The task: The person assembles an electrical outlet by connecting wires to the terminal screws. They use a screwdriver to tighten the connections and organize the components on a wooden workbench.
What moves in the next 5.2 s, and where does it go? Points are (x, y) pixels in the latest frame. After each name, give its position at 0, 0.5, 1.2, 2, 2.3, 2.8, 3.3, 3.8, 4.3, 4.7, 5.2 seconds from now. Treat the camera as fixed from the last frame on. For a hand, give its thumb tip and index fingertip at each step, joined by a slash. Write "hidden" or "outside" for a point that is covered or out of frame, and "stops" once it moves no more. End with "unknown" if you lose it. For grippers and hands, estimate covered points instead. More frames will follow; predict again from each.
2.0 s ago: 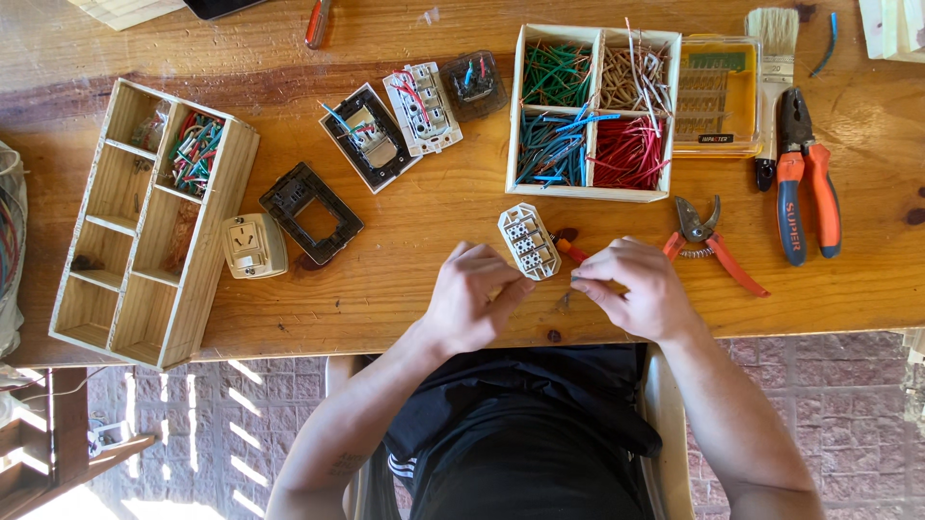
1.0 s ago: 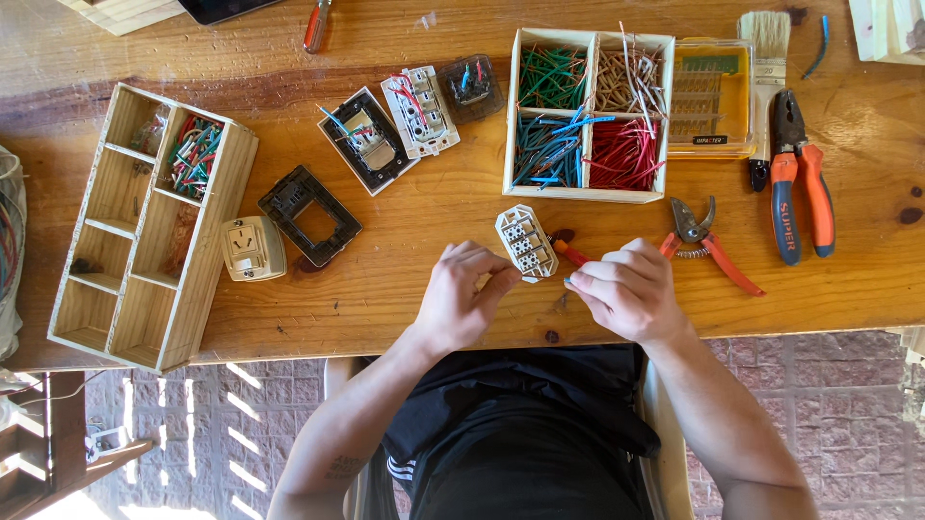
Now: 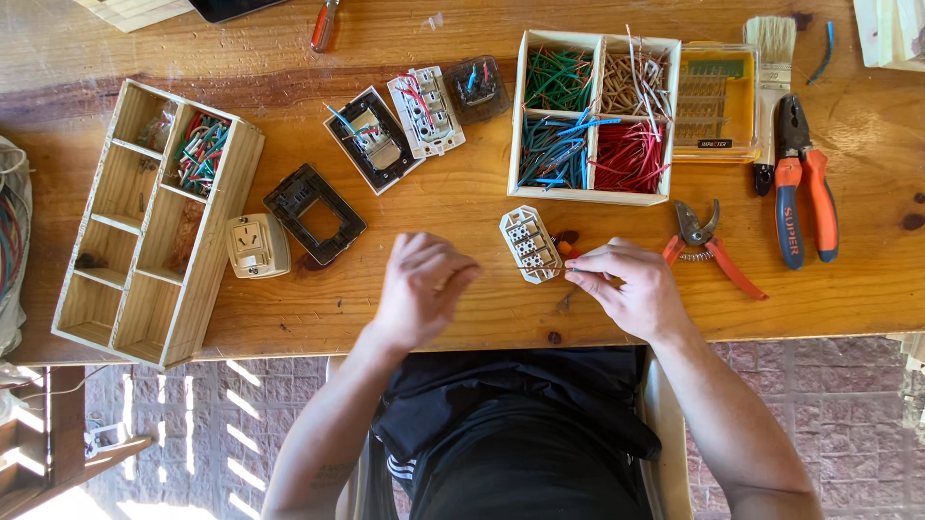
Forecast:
short stripped blue wire: (555, 267) (560, 262) (538, 271) (553, 275) (556, 272) (602, 271) (578, 290) (572, 286) (571, 279) (569, 284) (567, 295)
left hand: (480, 267)/(473, 272) (139, 181)/(149, 200) (477, 269)/(483, 272) (531, 269)/(528, 271) (523, 270)/(518, 269) (461, 242)/(456, 246) (540, 274)/(541, 276) (543, 275)/(535, 273) (535, 275)/(527, 273) (526, 272)/(528, 276) (540, 288)/(544, 289)
right hand: (567, 273)/(565, 267) (569, 272)/(569, 262) (549, 274)/(545, 286) (556, 277)/(560, 272) (570, 272)/(574, 270) (613, 272)/(618, 275) (590, 293)/(594, 290) (584, 281)/(577, 288) (583, 280)/(582, 278) (586, 277)/(585, 285) (576, 294)/(574, 294)

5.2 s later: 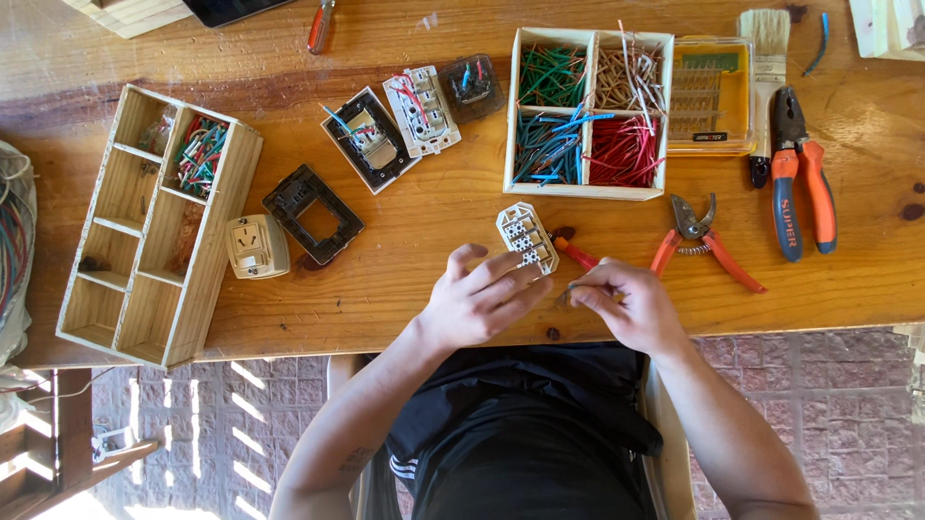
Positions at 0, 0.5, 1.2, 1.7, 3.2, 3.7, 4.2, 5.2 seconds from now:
short stripped blue wire: (565, 290) (559, 289) (557, 281) (555, 284) (555, 272) (553, 286) (550, 283) (580, 290)
left hand: (538, 283)/(541, 284) (539, 283)/(530, 279) (531, 275)/(525, 274) (520, 272)/(516, 275) (513, 265)/(508, 269) (517, 272)/(512, 277) (511, 275)/(504, 277) (508, 260)/(499, 236)
right hand: (574, 290)/(573, 290) (570, 288)/(572, 290) (569, 281)/(570, 280) (565, 277)/(565, 299) (567, 273)/(560, 266) (569, 290)/(564, 296) (566, 287)/(563, 285) (585, 292)/(589, 293)

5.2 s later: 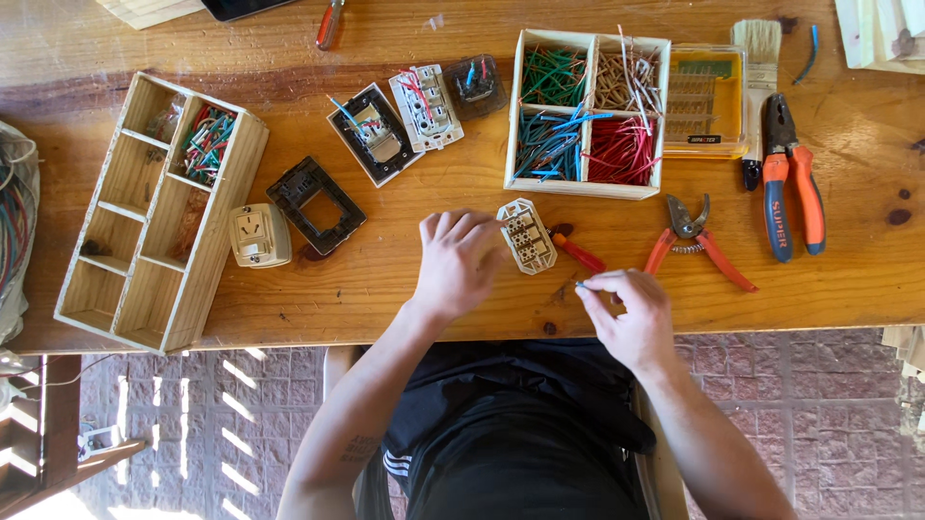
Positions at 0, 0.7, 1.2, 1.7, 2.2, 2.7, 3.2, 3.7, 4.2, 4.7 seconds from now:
short stripped blue wire: (577, 283) (559, 285) (557, 283) (557, 282) (551, 279) (548, 276) (548, 275) (544, 270) (543, 268) (551, 257)
left hand: (506, 253)/(498, 229) (539, 280)/(516, 210) (543, 277)/(515, 210) (542, 276)/(514, 211) (541, 276)/(513, 211) (540, 275)/(512, 211) (538, 276)/(512, 212) (538, 275)/(511, 213) (536, 275)/(513, 212) (527, 268)/(511, 218)
right hand: (582, 286)/(586, 287) (572, 295)/(578, 305) (568, 293)/(575, 302) (564, 294)/(574, 300) (560, 289)/(569, 297) (554, 285)/(564, 292) (549, 282)/(561, 289) (546, 277)/(557, 284) (544, 271)/(554, 278) (547, 261)/(558, 261)

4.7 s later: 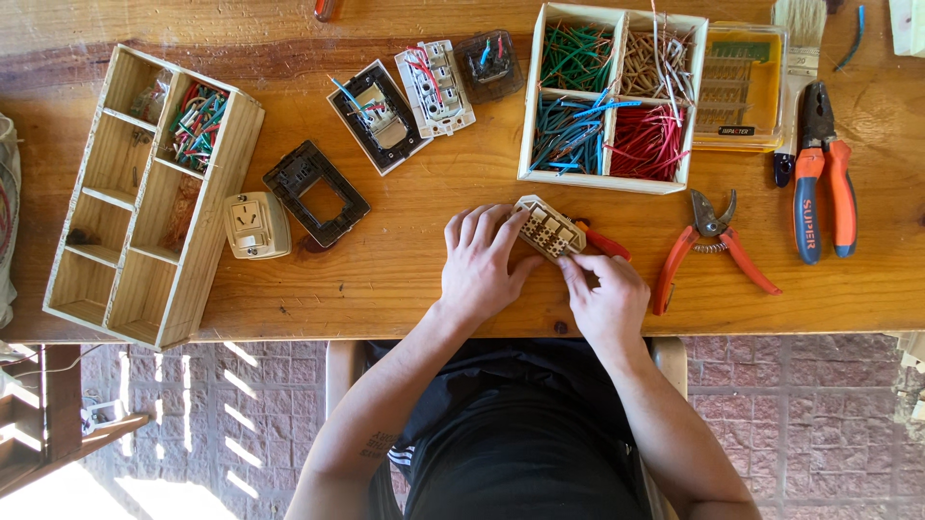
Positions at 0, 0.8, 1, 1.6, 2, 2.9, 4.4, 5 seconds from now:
short stripped blue wire: (565, 254) (582, 249) (583, 249) (583, 248) (580, 249) (578, 249) (570, 252) (568, 253)
left hand: (539, 264)/(525, 212) (536, 252)/(539, 223) (537, 254)/(540, 223) (535, 252)/(538, 225) (535, 251)/(541, 227) (534, 255)/(529, 230) stops
right hand: (561, 259)/(572, 258) (594, 248)/(594, 246) (593, 248)/(591, 247) (596, 249)/(591, 251) (590, 248)/(589, 246) (584, 252)/(581, 246) (578, 250)/(578, 246) (574, 253)/(580, 251)

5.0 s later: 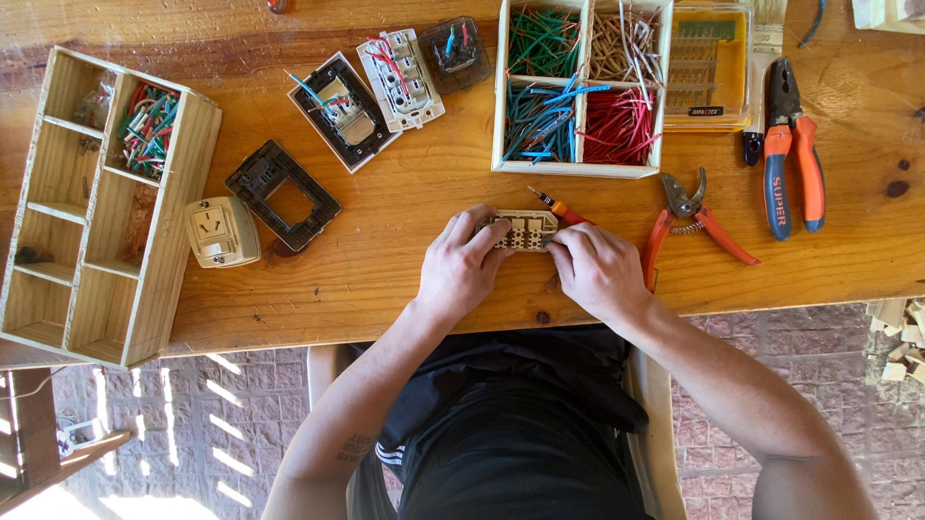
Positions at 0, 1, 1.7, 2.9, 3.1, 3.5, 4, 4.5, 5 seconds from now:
beige outlet terminal block: (520, 231) (522, 232) (522, 232) (519, 229) (517, 229) (516, 229) (517, 229) (514, 230) (498, 232)
red and yellow screwdriver: (568, 215) (568, 215) (568, 215) (568, 215) (578, 228) (613, 224) (582, 246) (552, 274) (545, 291)
left hand: (510, 248)/(507, 226) (510, 249)/(509, 227) (510, 248)/(509, 227) (505, 248)/(502, 220) (506, 248)/(502, 219) (506, 255)/(501, 211) (511, 254)/(501, 213) (508, 254)/(499, 215) (490, 255)/(486, 216)
right hand: (552, 242)/(558, 240) (557, 245)/(556, 240) (571, 240)/(554, 241) (567, 239)/(567, 216) (582, 238)/(587, 213) (615, 219)/(623, 193) (572, 240)/(578, 219) (557, 266)/(549, 258) (548, 271)/(529, 276)

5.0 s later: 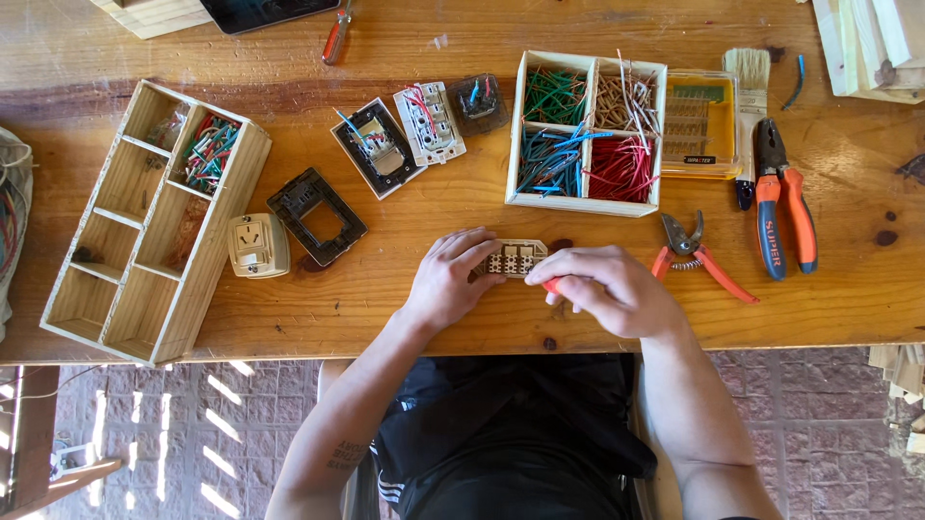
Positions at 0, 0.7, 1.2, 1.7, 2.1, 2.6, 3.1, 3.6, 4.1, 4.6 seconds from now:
red and yellow screwdriver: (554, 285) (542, 297) (549, 292) (554, 294) (557, 293) (561, 303) (561, 297) (564, 289) (557, 282) (546, 283)
left hand: (502, 280)/(500, 244) (511, 289)/(511, 258) (502, 293)/(507, 256) stops
right hand: (556, 283)/(539, 289) (545, 301)/(526, 295) (556, 302)/(539, 302) (549, 306)/(552, 292) (571, 293)/(544, 296) (563, 300)/(542, 302) (564, 295)/(548, 295) (551, 300)/(547, 286) (545, 287)/(547, 273) (539, 282)/(543, 267)

